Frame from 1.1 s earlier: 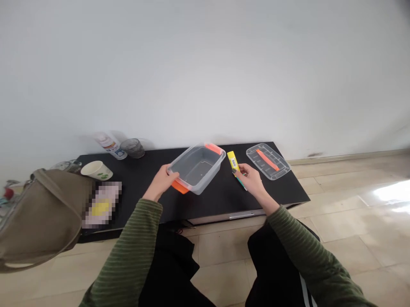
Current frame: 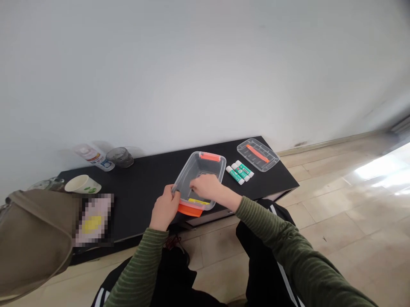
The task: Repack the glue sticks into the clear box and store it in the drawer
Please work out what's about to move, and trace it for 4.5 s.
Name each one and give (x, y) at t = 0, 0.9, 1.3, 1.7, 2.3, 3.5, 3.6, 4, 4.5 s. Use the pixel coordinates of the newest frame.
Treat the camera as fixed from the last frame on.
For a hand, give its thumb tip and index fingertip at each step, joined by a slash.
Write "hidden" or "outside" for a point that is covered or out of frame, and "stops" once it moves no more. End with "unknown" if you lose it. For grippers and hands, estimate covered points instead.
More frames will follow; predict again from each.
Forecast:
green and white glue stick: (235, 176) (233, 168) (197, 175) (200, 195) stops
green and white glue stick: (241, 172) (241, 172) (241, 172) (241, 172) hidden (216, 159) (204, 169) (202, 186) (203, 189)
right hand: (197, 186)/(194, 187) (235, 172)/(238, 171) (203, 181)/(206, 178) (209, 192)/(208, 193) (231, 162)/(229, 161) (219, 168)/(218, 162) (212, 176)/(211, 171) (209, 188)/(208, 182) (205, 181)/(204, 181)

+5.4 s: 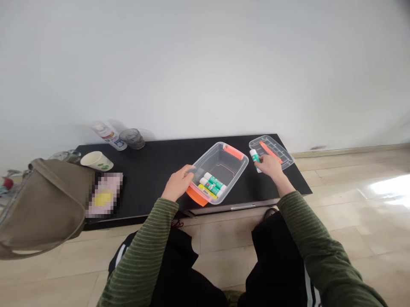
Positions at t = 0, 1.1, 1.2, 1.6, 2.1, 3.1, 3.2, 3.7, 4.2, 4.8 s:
clear plastic box with orange latches: (217, 173) (230, 173) stops
clear lid with orange handle: (271, 153) (271, 153) (271, 153) (269, 152) (270, 153) (238, 161) (237, 163) (232, 166) stops
green and white glue stick: (256, 159) (234, 175) (233, 175) (243, 173) stops
left hand: (190, 176)/(196, 170) (206, 165)/(210, 164) (206, 164)/(209, 164) (205, 169)/(200, 169) (207, 171)/(202, 174) (204, 161)/(204, 167) (203, 161)/(205, 167) (207, 163)/(203, 160) (208, 163)/(208, 166) (208, 170)/(204, 172)
right hand: (256, 163)/(258, 162) (237, 181)/(235, 178) (236, 179)/(233, 177) (273, 161)/(271, 158) (274, 169)/(271, 170) (261, 142)/(260, 146) (257, 141)/(256, 146) (249, 144)/(250, 150) (252, 149)/(252, 156) (257, 167)/(257, 164)

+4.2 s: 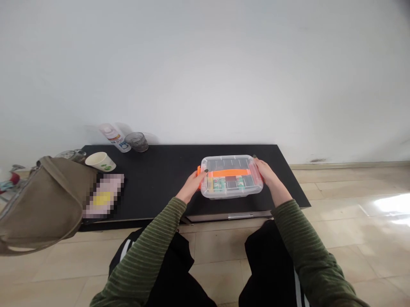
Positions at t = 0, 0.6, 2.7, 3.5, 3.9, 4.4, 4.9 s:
clear plastic box with orange latches: (231, 179) (229, 179) (215, 194) (235, 234) (228, 237) (225, 236) (218, 233)
clear lid with orange handle: (231, 175) (229, 174) (216, 190) (236, 227) (229, 233) (225, 233) (218, 230)
white drawer with metal handle: (240, 217) (240, 217) (242, 222) (250, 266) (251, 274) (250, 275) hidden
left hand: (208, 171)/(208, 173) (207, 177)/(204, 179) (192, 195)/(187, 200) (210, 236)/(208, 240) (209, 241)/(204, 240) (210, 238)/(204, 242) (197, 238)/(200, 237)
right hand: (251, 158)/(251, 165) (256, 177)/(256, 174) (237, 220)/(245, 224) (241, 266)/(248, 263) (242, 275)/(250, 270) (240, 273)/(248, 273) unknown

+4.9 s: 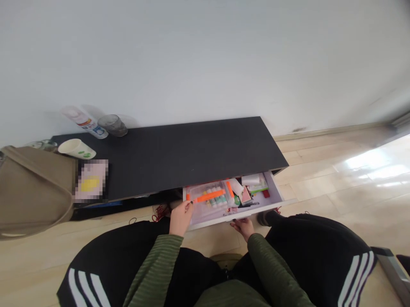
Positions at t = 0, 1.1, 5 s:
clear plastic box with orange latches: (209, 199) hidden (215, 206)
clear lid with orange handle: (209, 196) hidden (215, 204)
left hand: (191, 205)/(194, 205) (213, 230)/(210, 233) unknown

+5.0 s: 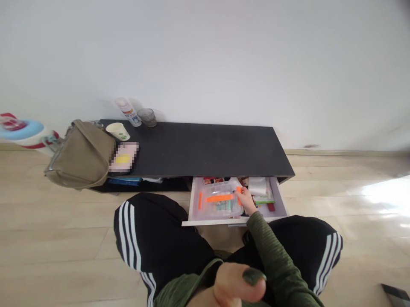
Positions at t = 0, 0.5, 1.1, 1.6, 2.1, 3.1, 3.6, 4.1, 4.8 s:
clear plastic box with orange latches: (220, 200) (238, 183) (228, 155) (228, 155) (228, 155) (226, 149) (224, 146) (217, 142) (208, 136)
clear lid with orange handle: (220, 198) (237, 180) (228, 150) (228, 150) (228, 150) (226, 145) (224, 145) (259, 124) (259, 144)
white drawer with metal handle: (238, 223) (238, 223) (238, 223) (238, 215) (235, 185) stops
right hand: (235, 191)/(237, 191) (262, 175)/(261, 173) (257, 166)/(253, 168) (236, 208)/(238, 214) (253, 175)/(251, 177) (251, 141)/(252, 138) (247, 139)/(244, 134) (277, 127)/(291, 121) (274, 156)/(269, 154)

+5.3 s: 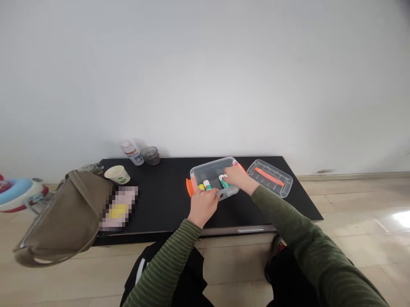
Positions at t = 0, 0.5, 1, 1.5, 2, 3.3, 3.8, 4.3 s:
yellow glue stick: (202, 188) (202, 188) (202, 188) (202, 188) (202, 188) (198, 191) (198, 173) (246, 197)
green and white glue stick: (208, 187) (208, 187) (208, 187) (208, 187) (208, 187) hidden (200, 167) (247, 191)
green and white glue stick: (224, 182) (210, 184) (237, 198) (266, 190) (257, 190) stops
green and white glue stick: (227, 178) (216, 180) (239, 194) (266, 185) (257, 187) (263, 188) stops
pair of white glue stick caps: hidden hidden (231, 190) (237, 185) (249, 192) (246, 190) stops
left hand: (219, 195)/(219, 194) (218, 194)/(216, 193) (234, 188)/(233, 181) (241, 185)/(237, 185) (250, 198)/(247, 191) unknown
right hand: (225, 178)/(223, 176) (214, 185)/(214, 178) (237, 197)/(235, 189) (266, 197)/(265, 187) (255, 195)/(261, 188) (200, 198)/(203, 195) (203, 180)/(205, 166) (241, 200)/(241, 185)

